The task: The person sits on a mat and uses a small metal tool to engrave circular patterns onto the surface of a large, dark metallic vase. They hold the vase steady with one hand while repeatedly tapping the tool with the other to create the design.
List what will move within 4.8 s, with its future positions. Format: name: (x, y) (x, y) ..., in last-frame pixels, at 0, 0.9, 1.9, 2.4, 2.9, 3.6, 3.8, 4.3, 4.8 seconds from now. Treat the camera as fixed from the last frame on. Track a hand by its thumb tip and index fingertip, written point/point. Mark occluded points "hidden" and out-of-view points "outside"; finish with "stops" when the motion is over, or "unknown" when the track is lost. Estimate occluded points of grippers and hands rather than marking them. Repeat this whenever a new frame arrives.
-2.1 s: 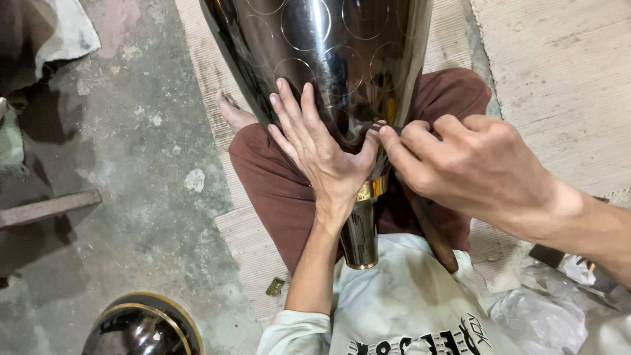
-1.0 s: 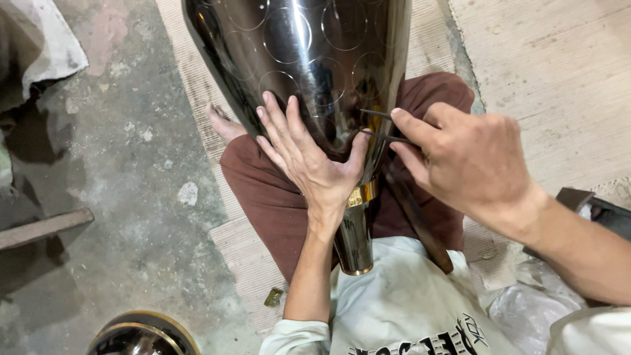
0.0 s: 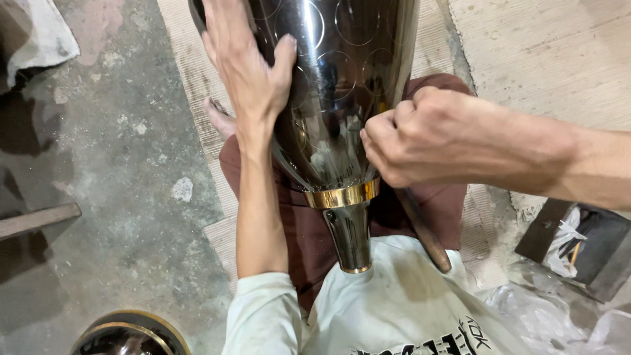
large dark metallic vase with gold band: (317, 84) (329, 87) (334, 83) (337, 81) (352, 65) (345, 46) (337, 45) (350, 62) (365, 70)
small two-pronged metal divider: (404, 124) (405, 140) (403, 132) (416, 143) (451, 137) (485, 130) (484, 137) (489, 147) (493, 143)
left hand: (287, 43)/outside (306, 69)/(277, 9) unknown
right hand: (411, 132)/(410, 111) (425, 152)/(438, 154) (433, 143)/(412, 124) (450, 166)/(397, 148) (476, 114)/(489, 99) (474, 147)/(483, 116) (475, 152)/(483, 121) (499, 155)/(487, 148) (491, 164)/(499, 128)

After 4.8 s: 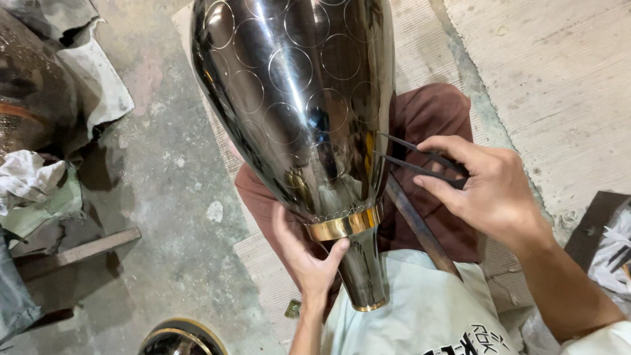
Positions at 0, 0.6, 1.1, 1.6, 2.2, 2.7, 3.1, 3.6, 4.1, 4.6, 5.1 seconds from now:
large dark metallic vase with gold band: (304, 104) (306, 107) (303, 108) (304, 117) (303, 114) (302, 112) (302, 113) (303, 112) (302, 116) (299, 114) (295, 119)
small two-pronged metal divider: (419, 159) (412, 159) (409, 161) (380, 171) (401, 162) (405, 164) (406, 164) (406, 164) (377, 166) (389, 160) (375, 183)
left hand: (347, 243)/(297, 209) (383, 188)/(378, 154) (382, 189)/(376, 157) (380, 192)/(377, 162) (382, 192)/(377, 163) (381, 192)/(377, 164) (380, 191)/(377, 163) (379, 194)/(373, 169) (270, 149)/(218, 105) (227, 66)/(175, 28) (251, 98)/(192, 64)
right hand: (420, 179)/(422, 144) (415, 181)/(411, 148) (416, 180)/(409, 153) (409, 195)/(378, 175) (408, 179)/(401, 152) (410, 182)/(406, 153) (409, 183)/(407, 153) (408, 182)/(405, 154) (402, 161)/(368, 157) (411, 165)/(379, 148) (380, 178)/(403, 194)

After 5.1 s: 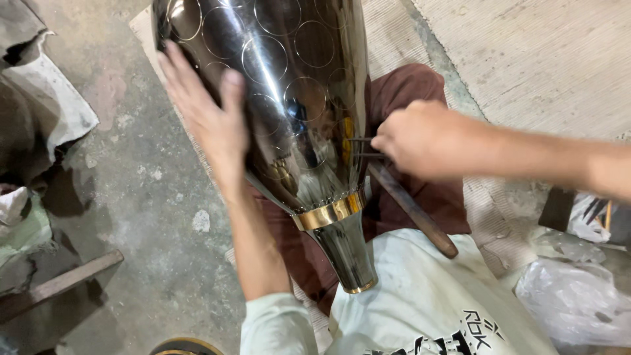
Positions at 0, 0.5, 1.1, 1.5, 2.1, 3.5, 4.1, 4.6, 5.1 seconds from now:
large dark metallic vase with gold band: (283, 97) (276, 98) (271, 102) (277, 93) (275, 85) (277, 86) (275, 100) (279, 94) (267, 84)
small two-pronged metal divider: (369, 148) (380, 136) (355, 157) (361, 147) (375, 150) (363, 149) (359, 154) (347, 124) (388, 52)
left hand: (238, 76)/(173, 48) (360, 139)/(360, 135) (282, 58)/outside (283, 54)/outside (351, 151)/(296, 98) (335, 149)/(279, 100) (274, 64)/(210, 12) (277, 68)/(212, 8) (267, 136)/(207, 111)
right hand: (373, 142)/(396, 156) (380, 140)/(372, 124) (387, 176)/(345, 144) (399, 148)/(354, 147) (384, 173)/(377, 135) (375, 163)/(367, 138) (367, 170)/(359, 139) (383, 123)/(362, 118) (368, 71)/(361, 52)

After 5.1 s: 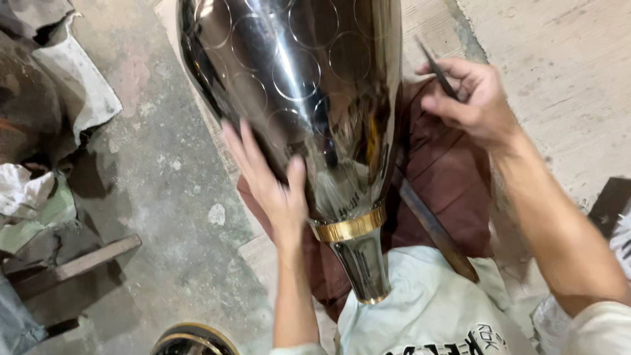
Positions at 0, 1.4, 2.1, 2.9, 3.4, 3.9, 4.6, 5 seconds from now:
large dark metallic vase with gold band: (306, 104) (305, 102) (292, 131) (291, 131) (296, 132) stops
small two-pronged metal divider: (441, 77) outside (377, 190) (370, 184) (342, 180) (338, 175) (333, 178) (340, 175)
left hand: (301, 160)/(241, 128) (306, 222)/(336, 199) (360, 212)/(343, 184) (363, 204)/(350, 176) (364, 207)/(350, 177) (365, 204)/(353, 173) (362, 205)/(349, 175) (366, 206)/(347, 174)
right hand: (416, 97)/(409, 72) outside (389, 211)/(382, 179) (389, 208)/(373, 172) (377, 196)/(359, 178) (376, 195)/(353, 166) (375, 195)/(349, 175) (372, 200)/(353, 179)

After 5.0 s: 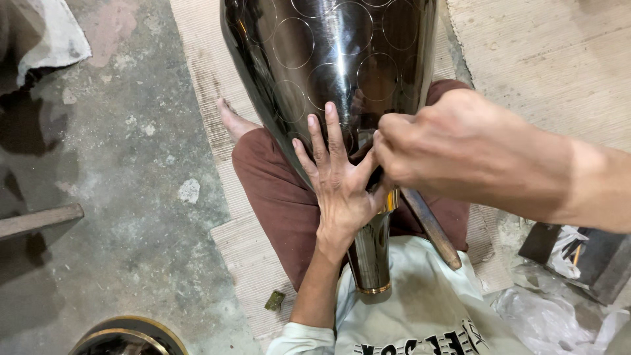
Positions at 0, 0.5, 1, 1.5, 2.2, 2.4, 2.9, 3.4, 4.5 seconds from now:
small two-pronged metal divider: (390, 128) (399, 126) (403, 129) (396, 127) (391, 128) (381, 130) (409, 133) (412, 136) hidden
left hand: (394, 171)/(384, 135) (393, 168)/(391, 132) (395, 167)/(392, 130) (341, 177)/(348, 162) (397, 175)/(393, 134) (401, 173)/(393, 131) (398, 172)/(393, 130) (397, 170)/(392, 132) (399, 174)/(380, 137)
right hand: (423, 151)/(409, 128) (426, 147)/(411, 116) (430, 154)/(418, 119) (435, 146)/(414, 117) (437, 143)/(408, 119) (420, 147)/(398, 125) (424, 153)/(419, 119) (423, 158)/(422, 123) (414, 143)/(415, 119)

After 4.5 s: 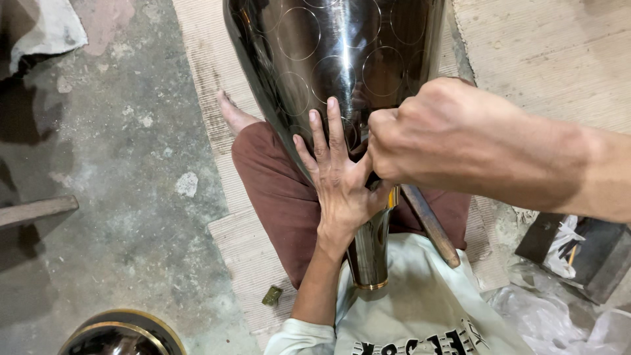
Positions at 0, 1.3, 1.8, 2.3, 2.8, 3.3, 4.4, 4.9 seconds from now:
large dark metallic vase with gold band: (341, 85) (339, 83) (336, 90) (337, 88) (338, 86) (337, 85) (327, 96) (322, 102)
small two-pronged metal divider: hidden (379, 122) (390, 125) (401, 127) (395, 126) hidden (413, 146) (362, 136)
left hand: (401, 171)/(383, 133) (392, 169)/(386, 132) (398, 167)/(381, 136) (390, 169)/(386, 130) (385, 171)/(381, 136) (304, 39)/outside (397, 140)/(390, 123) (359, 179)/(299, 142)
right hand: (419, 139)/(420, 115) (416, 142)/(400, 120) (408, 137)/(422, 122) (416, 145)/(414, 106) (423, 136)/(409, 104) (422, 122)/(404, 115) (399, 131)/(425, 120) (380, 148)/(373, 123)

